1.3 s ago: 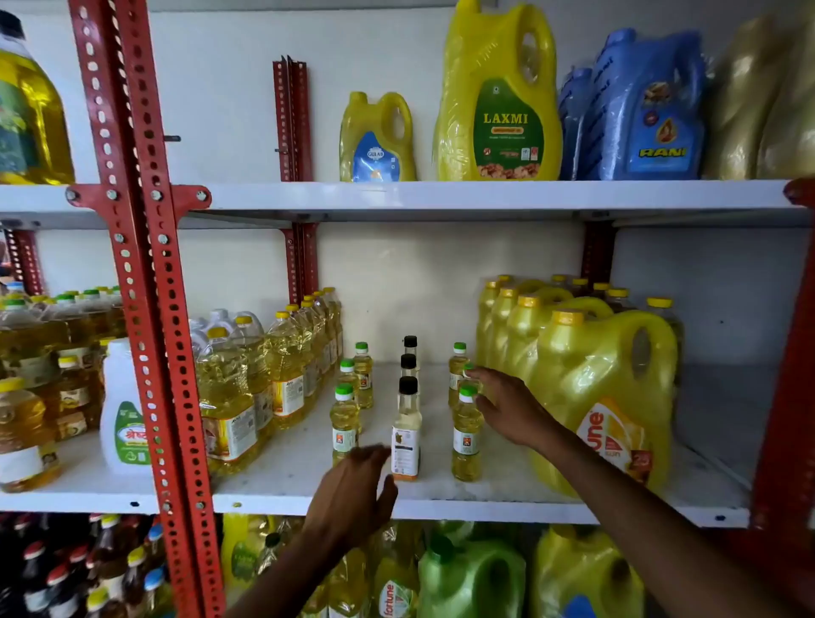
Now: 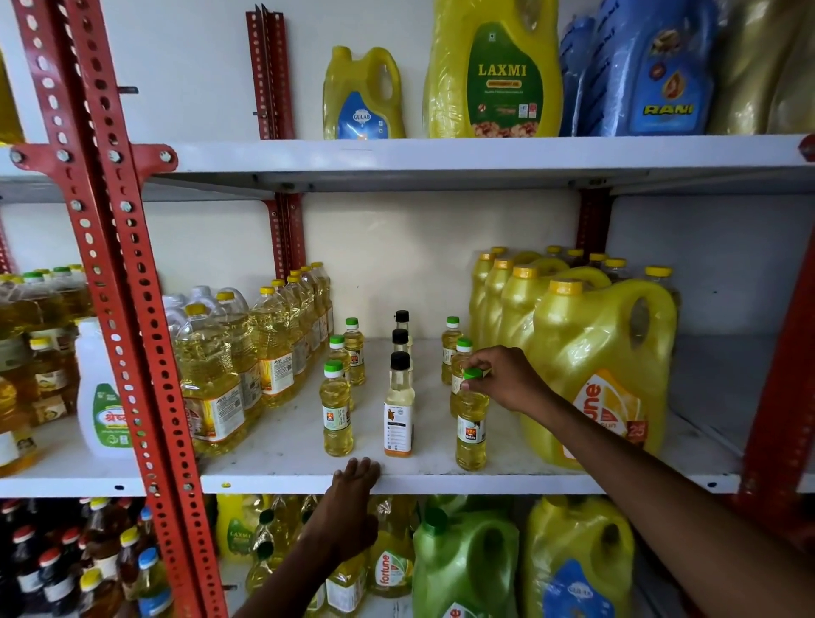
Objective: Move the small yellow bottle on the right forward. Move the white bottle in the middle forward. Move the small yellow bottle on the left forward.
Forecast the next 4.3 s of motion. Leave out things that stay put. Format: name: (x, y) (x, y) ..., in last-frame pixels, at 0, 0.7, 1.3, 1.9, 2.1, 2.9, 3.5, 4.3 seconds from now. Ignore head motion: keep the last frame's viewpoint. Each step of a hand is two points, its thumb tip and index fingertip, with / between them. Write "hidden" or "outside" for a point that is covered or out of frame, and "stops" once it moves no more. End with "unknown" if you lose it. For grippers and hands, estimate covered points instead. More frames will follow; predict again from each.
small yellow oil bottle with green cap: (336, 410) (336, 410) (336, 410) (336, 410) (336, 410) (336, 410) (330, 413) (322, 423)
left hand: (373, 511)/(377, 451) (369, 505)/(369, 449) (348, 504)/(362, 451) (344, 507)/(360, 451) (346, 509)/(359, 452) (310, 497)/(305, 441) (299, 499)/(297, 450) (308, 505)/(296, 450)
right hand: (463, 388)/(464, 366) (460, 386)/(464, 356) (392, 370)/(392, 355) (386, 380)/(390, 360) (385, 383)/(391, 364) (353, 359)/(360, 333) (311, 376)/(324, 370) (301, 390)/(311, 375)

